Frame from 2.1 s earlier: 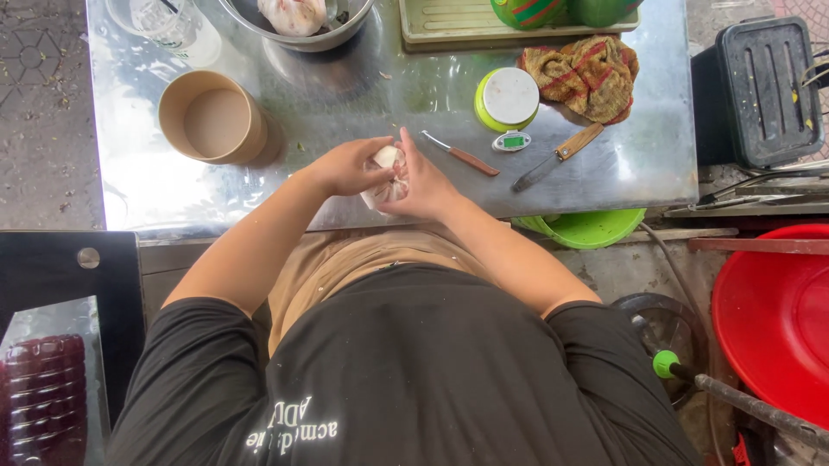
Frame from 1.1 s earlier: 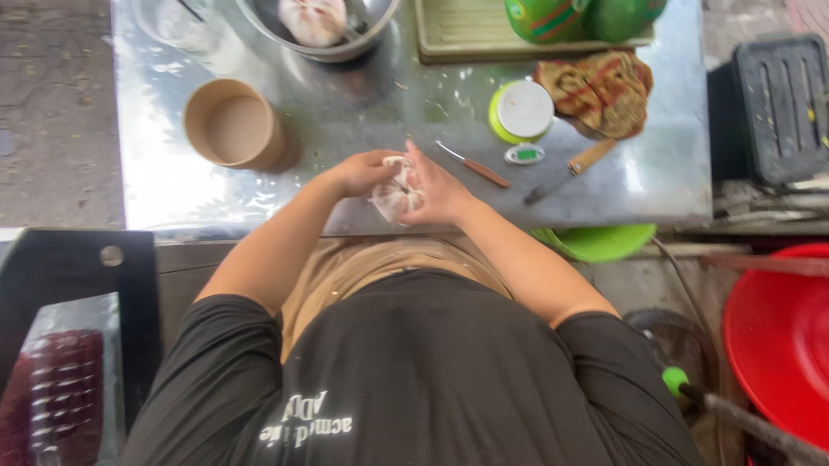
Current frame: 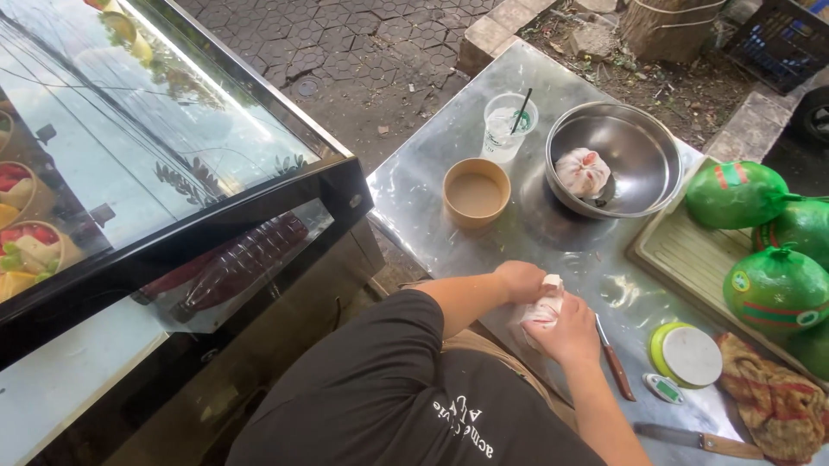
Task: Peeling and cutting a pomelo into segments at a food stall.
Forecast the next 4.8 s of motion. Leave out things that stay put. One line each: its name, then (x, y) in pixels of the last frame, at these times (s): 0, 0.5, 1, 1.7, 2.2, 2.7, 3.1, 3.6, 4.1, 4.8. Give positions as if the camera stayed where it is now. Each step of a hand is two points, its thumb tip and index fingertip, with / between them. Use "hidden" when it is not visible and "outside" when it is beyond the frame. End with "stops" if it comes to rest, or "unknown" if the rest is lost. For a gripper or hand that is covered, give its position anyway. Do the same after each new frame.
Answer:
peeled pomelo: (539, 311) (531, 308) (527, 313) (568, 346) (531, 286) (554, 280) (543, 331) (557, 350) stops
small paring knife with reddish-brown handle: (613, 359) (613, 359) (613, 359) (613, 359) (613, 359) (613, 359) (589, 379) (586, 375) (592, 379) hidden
curved strip of white pomelo pith: (552, 282) (539, 282) (533, 281) (602, 364) outside hidden hidden hidden hidden hidden
left hand: (554, 289)/(540, 291) (540, 287)/(526, 287) (520, 286)/(514, 280) (572, 366)/(594, 345) (538, 280)/(553, 268) (550, 300)/(577, 260) (537, 337)/(561, 305) (534, 371)/(573, 327) (534, 369)/(572, 330) (535, 369)/(570, 319)
right hand: (526, 326)/(566, 291) (513, 323)/(551, 297) (515, 337)/(547, 304) (598, 363)/(605, 348) outside (600, 437)/(612, 426) (586, 392)/(596, 373) (580, 383)/(583, 351) (564, 370)/(560, 336) (565, 359)/(567, 336)

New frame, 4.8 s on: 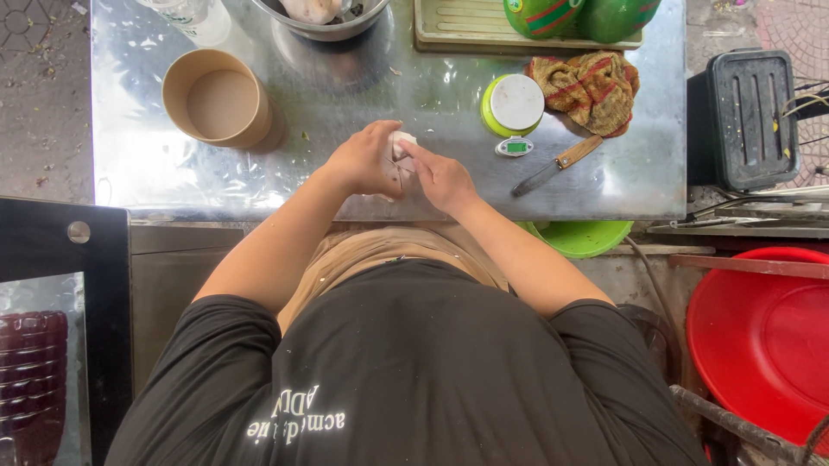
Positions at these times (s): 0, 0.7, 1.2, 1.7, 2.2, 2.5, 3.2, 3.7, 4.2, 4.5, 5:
small paring knife with reddish-brown handle: hidden hidden hidden hidden hidden hidden hidden (438, 176) (429, 166) (424, 160) (417, 152)
pointed piece of white pomelo pith: hidden hidden hidden hidden (401, 139) (420, 130) (447, 134) stops
left hand: (395, 195)/(395, 123) (400, 189)/(398, 128) (399, 192)/(396, 127) (402, 187)/(396, 127) (394, 195)/(391, 128) (394, 200)/(379, 134) (400, 194)/(370, 129) stops
right hand: (415, 164)/(402, 142) (424, 165)/(400, 145) (419, 169)/(399, 147) (419, 156)/(410, 137) (418, 151)/(408, 135) (435, 135)/(428, 120) (457, 162)/(460, 134) (418, 176)/(399, 147) (407, 173)/(394, 150) (416, 153)/(409, 139) (422, 142)/(408, 133)

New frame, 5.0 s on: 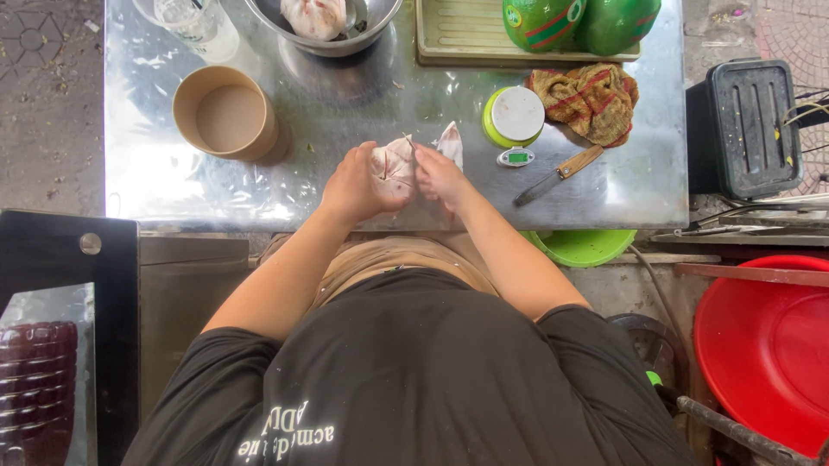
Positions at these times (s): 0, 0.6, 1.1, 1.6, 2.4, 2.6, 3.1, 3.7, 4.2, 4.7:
peeled pomelo: (390, 171) (384, 181) (379, 177) (374, 186) (385, 189) (387, 191) (390, 192) (389, 194) stops
small paring knife with reddish-brown handle: (416, 162) hidden hidden (406, 196) (424, 201) (402, 199) hidden hidden (427, 199) hidden
broad piece of white pomelo pith: (403, 148) (412, 140) (447, 144) (454, 151) stops
small piece of white pomelo pith: hidden hidden hidden hidden hidden hidden (401, 173) (456, 154) (452, 162) (452, 162)
left hand: (405, 200)/(370, 143) (397, 213)/(366, 154) (393, 207)/(351, 147) (388, 221)/(339, 178) (396, 221)/(368, 154) (400, 218)/(365, 157) (405, 218)/(363, 159) (400, 230)/(359, 162) (398, 231)/(378, 165) (393, 233)/(380, 165)
right hand: (421, 152)/(407, 144) (428, 144)/(425, 132) (432, 165)/(443, 133) (407, 200)/(392, 170) (405, 204)/(390, 181) (405, 206)/(391, 183) (414, 181)/(408, 166) (458, 164)/(467, 151) (428, 204)/(405, 181) (428, 205)/(402, 183)

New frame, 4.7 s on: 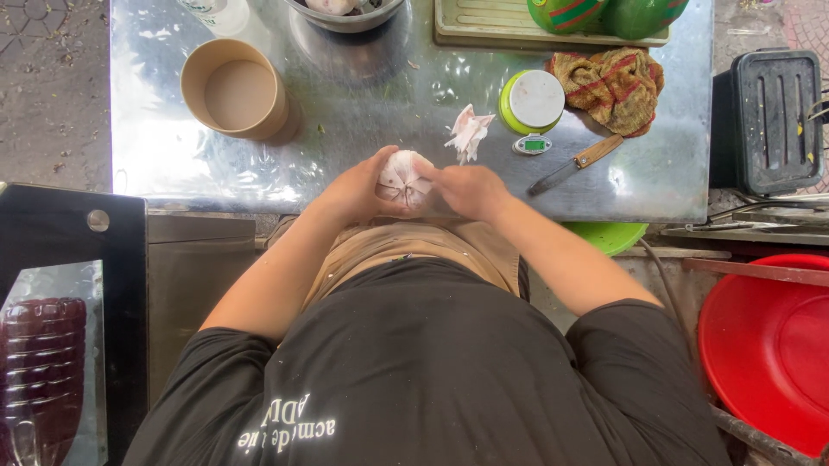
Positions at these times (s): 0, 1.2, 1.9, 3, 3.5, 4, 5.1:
petal-shaped piece of white pomelo pith: hidden (420, 160) (441, 148) stops
thin piece of white pomelo pith: hidden hidden hidden hidden (417, 163) (419, 152) (456, 140)
left hand: (404, 217)/(393, 146) (426, 211)/(401, 148) (408, 213)/(381, 141) (414, 214)/(399, 150) (415, 216)/(393, 152) (415, 205)/(396, 150) (391, 196)/(391, 135)
right hand: (440, 189)/(415, 166) (436, 168)/(422, 150) (464, 152)/(475, 128) (430, 190)/(417, 170) (435, 185)/(427, 157) (428, 158)/(416, 148) (475, 163)/(471, 133)

